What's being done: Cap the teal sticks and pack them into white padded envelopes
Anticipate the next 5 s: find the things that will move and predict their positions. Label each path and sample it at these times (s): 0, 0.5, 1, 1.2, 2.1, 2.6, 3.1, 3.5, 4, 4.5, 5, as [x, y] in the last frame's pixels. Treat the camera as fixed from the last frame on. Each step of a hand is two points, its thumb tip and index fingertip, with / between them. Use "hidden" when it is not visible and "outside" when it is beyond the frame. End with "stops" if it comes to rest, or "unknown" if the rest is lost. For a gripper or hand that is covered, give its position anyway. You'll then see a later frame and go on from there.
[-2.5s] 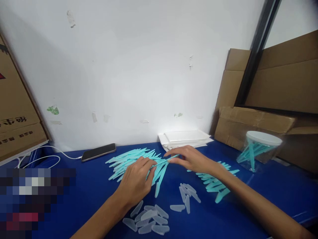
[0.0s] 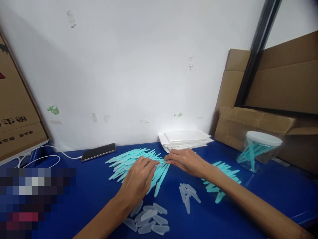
teal stick: hidden hidden hidden hidden [205, 170] [203, 168] [186, 149] [172, 154] [166, 162] [163, 170] [161, 156]
clear plastic cap: [160, 208] [160, 208] [160, 208] [160, 208] [160, 208] [160, 208] [162, 207] [156, 172] [154, 165] [154, 171] [149, 160]
left hand: [154, 167]/[161, 164] [157, 169]/[163, 166] [153, 166]/[159, 163] [153, 169]/[160, 165] [141, 163]/[140, 164] [163, 199]/[162, 199] [164, 208]/[165, 211] [159, 173]/[161, 175] [155, 166]/[158, 164] [159, 171]/[163, 172] [148, 163]/[152, 161]
right hand: [169, 162]/[165, 161] [167, 167]/[161, 161] [169, 163]/[166, 161] [169, 165]/[165, 164] [193, 166]/[189, 161] [192, 167]/[194, 165] [179, 147]/[178, 148] [175, 155]/[163, 152] [169, 166]/[159, 160] [164, 175]/[154, 161] [172, 156]/[170, 150]

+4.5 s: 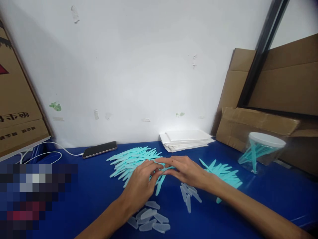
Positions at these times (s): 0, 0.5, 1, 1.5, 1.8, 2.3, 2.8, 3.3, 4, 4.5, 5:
teal stick: [165, 169] [163, 154] hidden hidden hidden hidden hidden hidden hidden hidden hidden
teal stick: hidden hidden [216, 175] [190, 147] [176, 153] [166, 163] [166, 166] hidden hidden hidden hidden
teal stick: hidden hidden hidden hidden hidden hidden hidden hidden [205, 171] [191, 158] [176, 170]
clear plastic cap: [156, 169] [151, 158] hidden hidden hidden hidden hidden hidden hidden hidden hidden
clear plastic cap: [148, 214] [148, 214] [148, 214] [152, 211] [153, 177] [156, 165] [158, 167] hidden hidden hidden hidden
clear plastic cap: [153, 205] [153, 205] [153, 205] [153, 205] [153, 205] [153, 205] [153, 205] [153, 205] [156, 202] [151, 188] [146, 169]
left hand: [161, 170]/[165, 171] [150, 162]/[154, 159] [146, 164]/[148, 163] [155, 217]/[151, 213] [159, 178]/[158, 182] [155, 166]/[158, 164] [157, 170]/[163, 168] [145, 164]/[145, 165] [160, 207]/[156, 204] [157, 191]/[153, 194] [150, 169]/[148, 173]
right hand: [166, 174]/[156, 159] [174, 155]/[172, 149] [197, 165]/[206, 165] [185, 147]/[185, 149] [177, 154]/[172, 153] [170, 164]/[166, 162] [166, 169]/[161, 159] [187, 156]/[189, 157] [204, 177]/[200, 170] [187, 162]/[190, 160] [173, 186]/[171, 172]

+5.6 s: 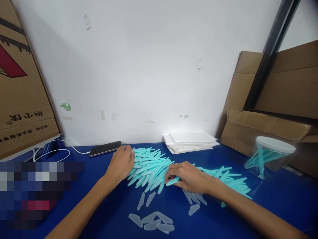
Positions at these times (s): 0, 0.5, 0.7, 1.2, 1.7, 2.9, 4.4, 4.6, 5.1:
teal stick: [174, 181] [174, 185] [172, 187] [172, 162] [167, 160] [168, 167] hidden hidden hidden
teal stick: hidden hidden hidden hidden hidden hidden [203, 169] [197, 159] [182, 151]
clear plastic cap: hidden hidden hidden [138, 152] [154, 160] [161, 168] hidden hidden hidden
clear plastic cap: [151, 199] [151, 199] [151, 199] [151, 199] [151, 199] [151, 199] [157, 193] [155, 197] [154, 203]
left hand: [133, 151]/[132, 156] [131, 152]/[130, 157] [130, 151]/[129, 156] [142, 152]/[143, 153] [154, 162]/[157, 162] [161, 169]/[166, 168] [159, 194]/[159, 196] [162, 185]/[162, 191] [156, 207]/[157, 206]
right hand: [171, 184]/[166, 183] [171, 184]/[157, 184] [169, 184]/[154, 180] [172, 167]/[163, 162] [172, 162]/[167, 160] [170, 171]/[164, 162] [199, 171]/[200, 169] [190, 156]/[192, 157] [183, 152]/[179, 150]

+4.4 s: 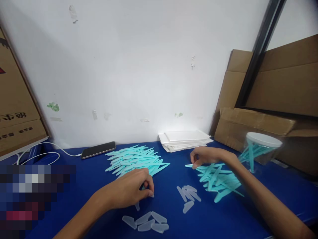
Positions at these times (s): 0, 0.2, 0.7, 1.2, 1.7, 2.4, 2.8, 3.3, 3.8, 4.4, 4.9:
teal stick: [197, 167] [191, 157] [176, 149] [173, 158] [167, 157] [163, 160] [161, 163] [160, 167] [139, 154] hidden hidden
clear plastic cap: [151, 194] [149, 197] [148, 204] [141, 212] [150, 195] [148, 158] [152, 162] [153, 168] hidden hidden hidden
clear plastic cap: [137, 206] [137, 206] [137, 206] [137, 206] [137, 206] [137, 206] [137, 206] [137, 206] [137, 206] [137, 206] [133, 197]
left hand: [153, 194]/[153, 196] [156, 185]/[156, 191] [150, 208]/[151, 207] [153, 199]/[154, 198] [155, 197]/[155, 199] [152, 155]/[151, 157] [156, 160]/[153, 163] [156, 166]/[155, 169] [137, 155]/[141, 155] [137, 158]/[138, 160] [136, 199]/[135, 196]
right hand: [193, 168]/[194, 166] [184, 154]/[186, 155] [177, 151]/[173, 149] [171, 160]/[168, 156] [170, 157]/[170, 160] [168, 163]/[163, 163] [166, 165]/[163, 168] [165, 170]/[162, 172] [180, 146]/[181, 148] [208, 169]/[201, 163] [204, 165]/[200, 163]

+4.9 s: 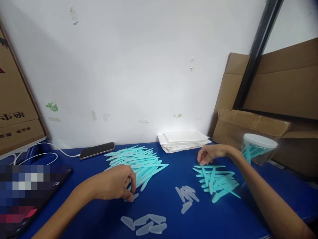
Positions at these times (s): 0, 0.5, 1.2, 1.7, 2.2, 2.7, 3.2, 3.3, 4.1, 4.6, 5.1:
teal stick: [204, 174] [194, 168] [165, 156] [163, 159] [159, 164] [154, 161] hidden hidden hidden hidden hidden
teal stick: [211, 167] [211, 167] [211, 167] [211, 167] [211, 167] [211, 167] [211, 167] [207, 166] [183, 148] [164, 165] [163, 165]
clear plastic cap: [132, 197] [139, 175] [142, 161] [140, 160] [144, 163] [144, 164] hidden hidden hidden hidden hidden
clear plastic cap: [158, 218] [158, 218] [158, 218] [158, 218] [158, 218] [158, 218] [158, 218] [158, 218] [160, 210] [150, 169] [151, 171]
left hand: [135, 199]/[134, 197] [143, 177]/[141, 182] [147, 158]/[145, 161] [146, 156]/[143, 159] [151, 160]/[147, 163] [145, 163]/[147, 165] [137, 161]/[137, 164] [140, 161]/[141, 163] [166, 213]/[164, 211] [154, 167]/[157, 168] [155, 169]/[160, 167]
right hand: [202, 166]/[199, 164] [200, 168]/[196, 164] [171, 158]/[173, 159] [169, 161]/[170, 162] [166, 167]/[167, 166] [171, 158]/[169, 159] [202, 169]/[199, 164] [197, 168]/[198, 165] [178, 149]/[176, 150] [166, 168]/[162, 164] [165, 169]/[160, 162]

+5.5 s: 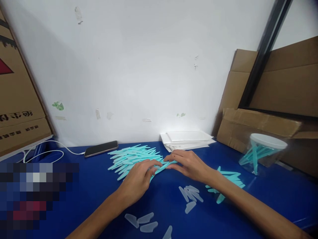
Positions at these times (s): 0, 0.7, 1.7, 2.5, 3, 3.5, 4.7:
teal stick: [165, 165] [167, 165] [168, 162] [168, 168] [164, 164] [158, 162] hidden
left hand: [157, 167]/[164, 166] [159, 168]/[164, 165] [158, 167]/[162, 162] [162, 169]/[166, 167] [159, 166]/[162, 162] [154, 166]/[156, 164] [161, 204]/[154, 198]
right hand: [169, 168]/[164, 161] [169, 169]/[166, 164] [170, 165]/[167, 160] [166, 174]/[160, 162] [169, 167]/[165, 164] [172, 158]/[171, 155] [186, 160]/[186, 159]

